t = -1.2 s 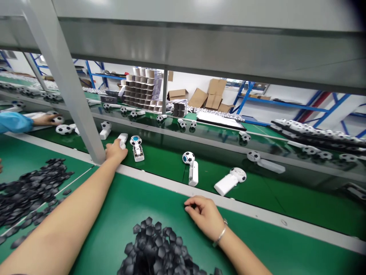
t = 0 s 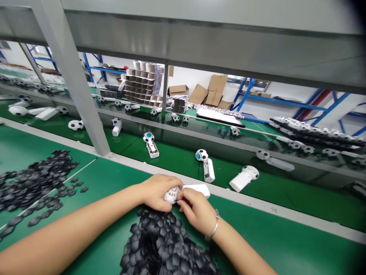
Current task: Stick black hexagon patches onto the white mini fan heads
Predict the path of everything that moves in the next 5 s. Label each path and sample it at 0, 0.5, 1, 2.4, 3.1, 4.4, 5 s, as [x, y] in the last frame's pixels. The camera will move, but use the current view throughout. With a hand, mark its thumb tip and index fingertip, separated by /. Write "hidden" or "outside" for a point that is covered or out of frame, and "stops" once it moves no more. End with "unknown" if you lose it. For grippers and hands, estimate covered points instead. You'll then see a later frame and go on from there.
white soccer-ball mini fan: [186, 192] [184, 191] [178, 185] [173, 184] [161, 185] [162, 186] [170, 191]
left hand: [170, 206]/[182, 191] [172, 198]/[180, 189] [166, 204]/[181, 188] [178, 216]/[178, 195] [169, 207]/[171, 184] [174, 203]/[181, 186] [173, 209]/[178, 188]
right hand: [181, 202]/[179, 205] [176, 211]/[175, 212] [175, 220]/[169, 221] [180, 203]/[177, 201] [179, 207]/[172, 204] [173, 227]/[171, 229] [174, 198]/[170, 199]

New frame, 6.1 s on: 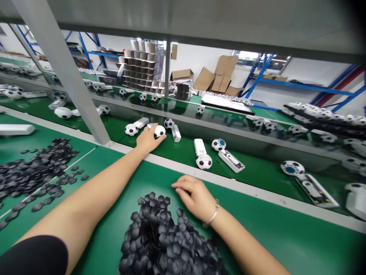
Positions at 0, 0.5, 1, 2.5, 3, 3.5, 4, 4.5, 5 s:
white soccer-ball mini fan: [157, 131] [159, 134] [168, 154] [178, 183] [170, 175] [167, 176] [168, 174] [169, 175] [165, 184]
left hand: [165, 135]/[157, 125] [166, 148]/[162, 137] [158, 170]/[164, 158] [174, 189]/[180, 178] [171, 203]/[184, 183] [174, 205]/[183, 184] [181, 203]/[184, 184] [182, 203]/[184, 181] [182, 203]/[191, 179]
right hand: [179, 188]/[170, 185] [173, 200]/[165, 198] [169, 194]/[163, 189] [182, 214]/[177, 214] [185, 197]/[181, 198] [185, 193]/[178, 191] [185, 192]/[184, 190] [189, 225]/[186, 233] [188, 214]/[181, 214]

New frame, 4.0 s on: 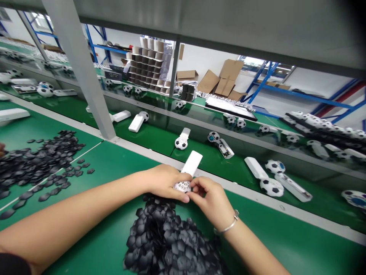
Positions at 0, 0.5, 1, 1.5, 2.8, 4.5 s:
white soccer-ball mini fan: [188, 173] [186, 174] [184, 182] [182, 179] [173, 183] hidden
white soccer-ball mini fan: [119, 117] [119, 117] [119, 117] [119, 117] [119, 117] [161, 132]
left hand: [187, 202]/[189, 184] [187, 202]/[190, 181] [187, 203]/[196, 179] [194, 205]/[196, 180] [182, 195]/[189, 177] [161, 140]/[156, 130]
right hand: [191, 192]/[190, 190] [193, 225]/[190, 232] [193, 214]/[186, 213] [196, 194]/[190, 195] [185, 189]/[180, 190] unknown

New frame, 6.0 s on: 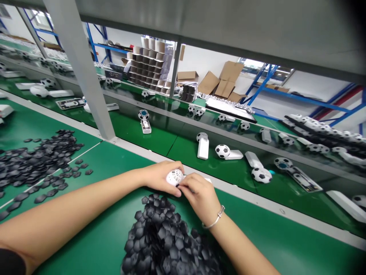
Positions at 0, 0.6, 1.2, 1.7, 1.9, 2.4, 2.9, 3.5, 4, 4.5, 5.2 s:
white soccer-ball mini fan: [177, 178] [189, 174] [179, 178] [179, 176] [179, 177] [178, 175] [177, 176] [164, 174] [166, 180] [166, 176] [172, 180]
left hand: [178, 195]/[183, 175] [179, 181]/[180, 169] [173, 209]/[180, 182] [176, 202]/[181, 187] [173, 194]/[182, 184] [169, 207]/[182, 185] [180, 212]/[183, 186] [165, 197]/[168, 175] [173, 203]/[178, 182] [177, 190]/[183, 179] [173, 194]/[179, 173]
right hand: [181, 186]/[180, 188] [175, 211]/[171, 211] [186, 191]/[183, 194] [183, 195]/[183, 199] [182, 197]/[180, 200] [177, 194]/[170, 191] [178, 197]/[178, 199] [171, 209]/[166, 209] [181, 190]/[175, 191] [175, 205]/[170, 205] [183, 187]/[176, 187]

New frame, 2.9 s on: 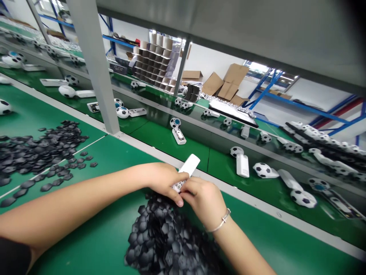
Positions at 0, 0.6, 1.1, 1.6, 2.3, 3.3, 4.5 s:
white soccer-ball mini fan: [185, 173] [174, 171] [174, 177] [175, 174] [179, 177] [192, 163] [232, 164]
white soccer-ball mini fan: [74, 92] [74, 92] [74, 92] [74, 92] [74, 92] [74, 92] [180, 157]
left hand: [183, 208]/[186, 184] [169, 193]/[172, 173] [176, 199]/[182, 180] [181, 188]/[186, 177] [177, 191]/[183, 171] [178, 165]/[182, 150] [173, 163]/[184, 147]
right hand: [181, 194]/[182, 196] [174, 206]/[168, 205] [186, 188]/[180, 188] [178, 202]/[173, 202] [187, 185]/[181, 185] [194, 173]/[200, 161] [177, 200]/[173, 199]

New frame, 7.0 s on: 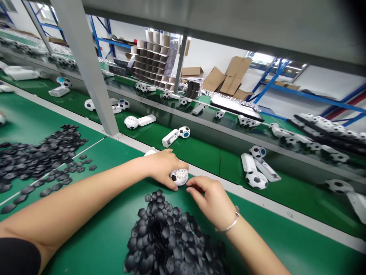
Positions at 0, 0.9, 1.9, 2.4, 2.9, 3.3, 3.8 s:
white soccer-ball mini fan: [174, 173] [175, 179] [174, 174] [179, 187] [179, 181] [178, 181] [180, 178]
left hand: [176, 190]/[188, 173] [176, 196]/[186, 179] [180, 199]/[181, 179] [174, 214]/[184, 189] [176, 212]/[185, 189] [178, 210]/[185, 188] [178, 195]/[185, 184]
right hand: [191, 188]/[186, 188] [187, 191]/[186, 196] [190, 202]/[182, 201] [187, 200]/[187, 204] [185, 201]/[189, 205] [185, 201]/[190, 203] [189, 208]/[180, 209]

